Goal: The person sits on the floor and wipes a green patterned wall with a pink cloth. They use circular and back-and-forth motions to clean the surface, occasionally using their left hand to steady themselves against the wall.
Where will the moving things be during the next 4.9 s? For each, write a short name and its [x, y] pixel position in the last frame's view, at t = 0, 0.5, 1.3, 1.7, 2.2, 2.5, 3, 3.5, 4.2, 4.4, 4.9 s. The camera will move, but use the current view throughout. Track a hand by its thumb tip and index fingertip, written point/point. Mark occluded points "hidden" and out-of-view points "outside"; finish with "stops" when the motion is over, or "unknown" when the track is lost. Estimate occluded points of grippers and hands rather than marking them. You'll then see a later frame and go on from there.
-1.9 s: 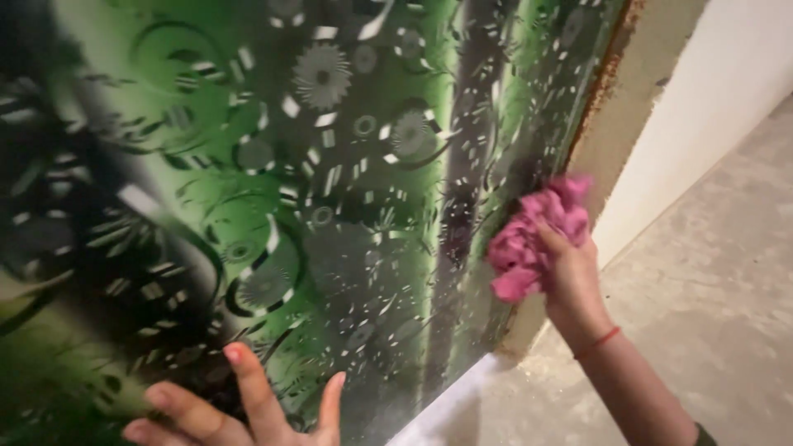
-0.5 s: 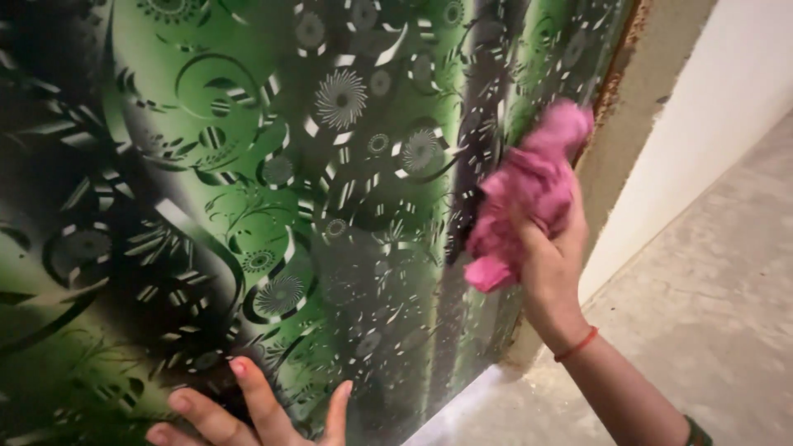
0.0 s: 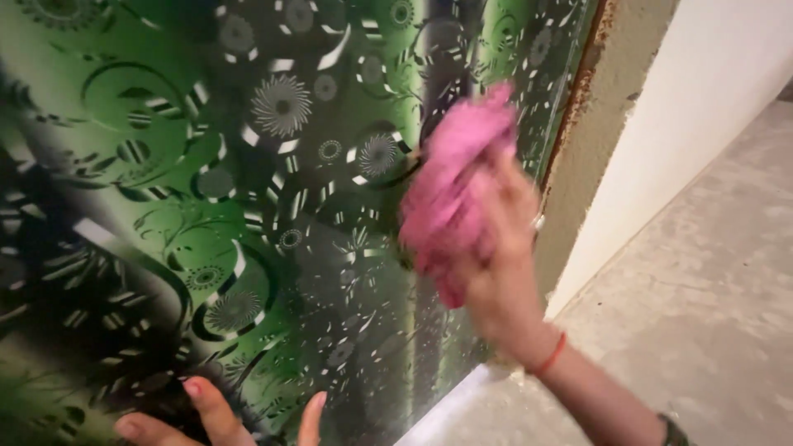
pink cloth: [455, 188] [515, 227] [394, 243] [220, 422] outside [242, 434] [336, 343] [219, 414] [358, 402] [418, 397] [433, 403]
right hand: [465, 243]/[474, 173] [514, 212]/[526, 184] [397, 303]/[395, 239] outside/[220, 442] [371, 415]/[351, 328] [390, 407]/[370, 318] [409, 419]/[395, 334] [432, 421]/[428, 330] [443, 419]/[451, 329] [447, 424]/[457, 335] [475, 426]/[484, 346]

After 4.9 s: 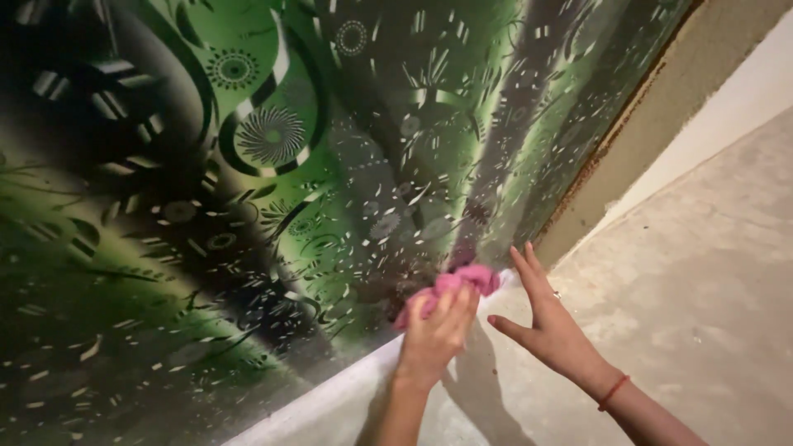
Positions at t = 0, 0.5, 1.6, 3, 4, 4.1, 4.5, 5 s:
pink cloth: [450, 292] [436, 222] [423, 286] [309, 376] [434, 300] [440, 271] [449, 285] [456, 242]
left hand: [460, 319]/[472, 284] [455, 264]/[456, 235] [428, 319]/[440, 290] [354, 365]/[286, 371] [451, 321]/[460, 292] [453, 310]/[458, 276] [454, 312]/[462, 291] [460, 278]/[469, 254]
right hand: [491, 319]/[515, 244] [508, 319]/[529, 252] [531, 307]/[560, 251] [474, 349]/[480, 289] [502, 337]/[507, 284] [503, 337]/[510, 285] stops

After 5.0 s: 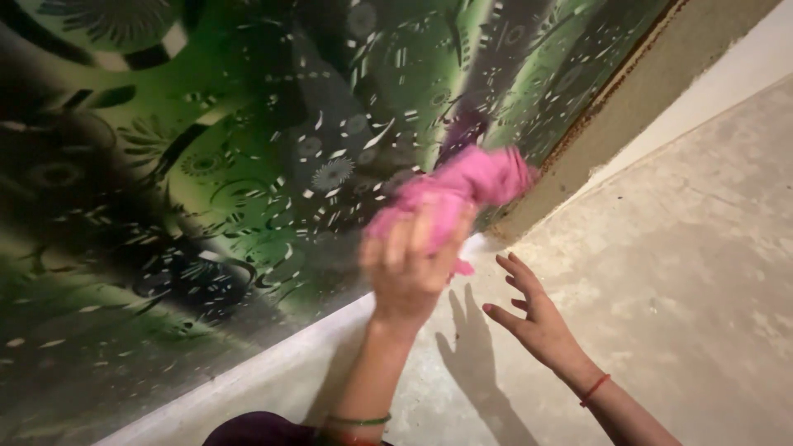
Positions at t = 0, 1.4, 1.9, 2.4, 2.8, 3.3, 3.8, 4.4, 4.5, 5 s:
pink cloth: [449, 196] [528, 205] [466, 251] [502, 209] [498, 196] [442, 217] [402, 245] [408, 238] [474, 205] [420, 238]
left hand: [449, 237]/[462, 211] [387, 263]/[402, 251] [386, 264]/[397, 251] [366, 256]/[374, 243] [364, 258]/[375, 240] [399, 289]/[384, 253] [349, 253]/[345, 222] [354, 251]/[341, 220] [369, 249]/[342, 220] [352, 259]/[340, 226]
right hand: [485, 309]/[500, 257] [537, 209]/[512, 196] [475, 244]/[458, 247] [483, 222]/[502, 195] [495, 220]/[514, 173] [450, 254]/[446, 219] [431, 274]/[408, 247] [438, 271]/[419, 233] [477, 243]/[480, 196] [449, 271]/[461, 216]

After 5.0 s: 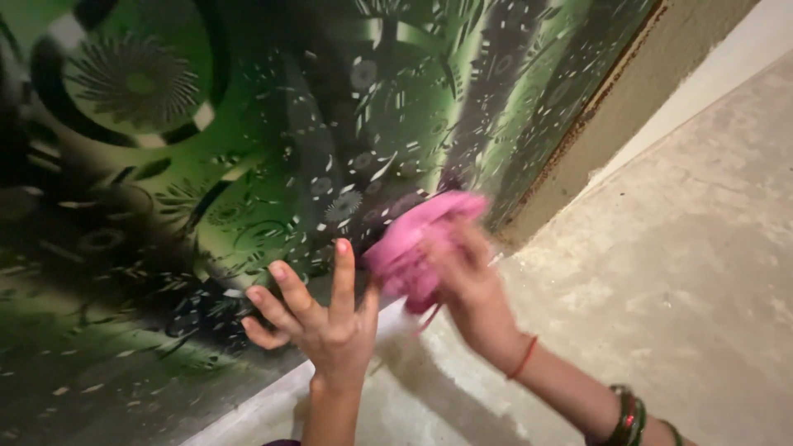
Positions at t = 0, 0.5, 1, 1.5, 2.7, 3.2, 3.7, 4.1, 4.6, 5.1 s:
pink cloth: [421, 245] [391, 268] [490, 252] [440, 234] [223, 319] [272, 285] [411, 267] [367, 263] [255, 241] [368, 230]
left hand: [360, 273]/[345, 242] [358, 277]/[341, 251] [378, 270]/[349, 247] [375, 270]/[345, 247] [290, 310]/[252, 321] [337, 284]/[319, 281] [427, 283]/[430, 264] [397, 267]/[402, 257] [356, 260]/[351, 242] [418, 254]/[430, 242]
right hand: [453, 273]/[457, 220] [415, 288]/[401, 258] [511, 239]/[495, 234] [465, 267]/[461, 220] [440, 308]/[443, 252] [459, 306]/[478, 232] [456, 308]/[470, 232] [456, 313]/[459, 242] [463, 318]/[463, 250] [476, 322]/[477, 255]

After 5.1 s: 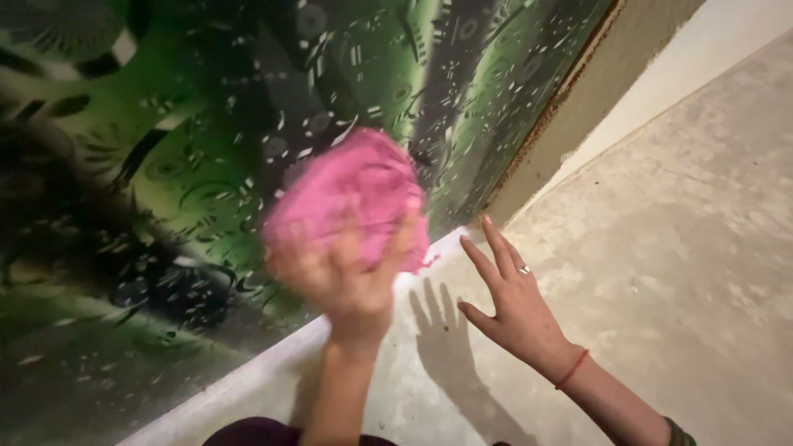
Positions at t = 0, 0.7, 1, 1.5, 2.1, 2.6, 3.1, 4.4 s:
pink cloth: [349, 208] [150, 264] [393, 243] [426, 205] [481, 152] [327, 245] [307, 269] [102, 382]
left hand: [400, 235]/[412, 221] [322, 290]/[307, 254] [419, 267]/[415, 260] [428, 245]/[442, 217] [487, 188]/[504, 152] [340, 269]/[341, 256] [311, 285]/[300, 267] [190, 364]/[90, 395]
right hand: [458, 304]/[461, 237] [463, 302]/[468, 235] [462, 304]/[463, 244] [470, 298]/[478, 230] [474, 298]/[485, 232] [453, 305]/[465, 233] [378, 351]/[379, 263] [403, 327]/[414, 248]

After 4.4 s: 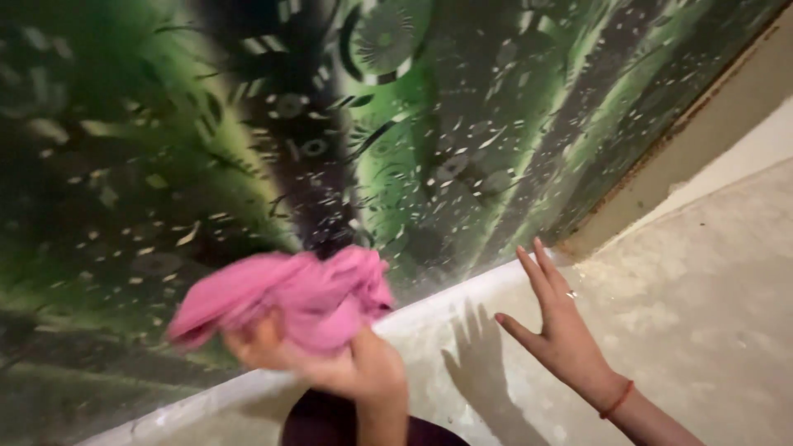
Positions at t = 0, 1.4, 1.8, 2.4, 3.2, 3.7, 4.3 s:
pink cloth: [291, 297] [314, 206] [514, 215] [617, 193] [584, 201] outside outside
left hand: [346, 301]/[286, 304] [412, 225]/[371, 221] [505, 246]/[519, 227] [463, 248]/[420, 215] [460, 228]/[407, 192] [425, 275]/[392, 179] unknown
right hand: [498, 319]/[521, 249] [524, 268]/[580, 203] [491, 290]/[513, 223] [592, 217]/[646, 167] [564, 229]/[585, 181] [760, 250]/[768, 175] [790, 104]/outside

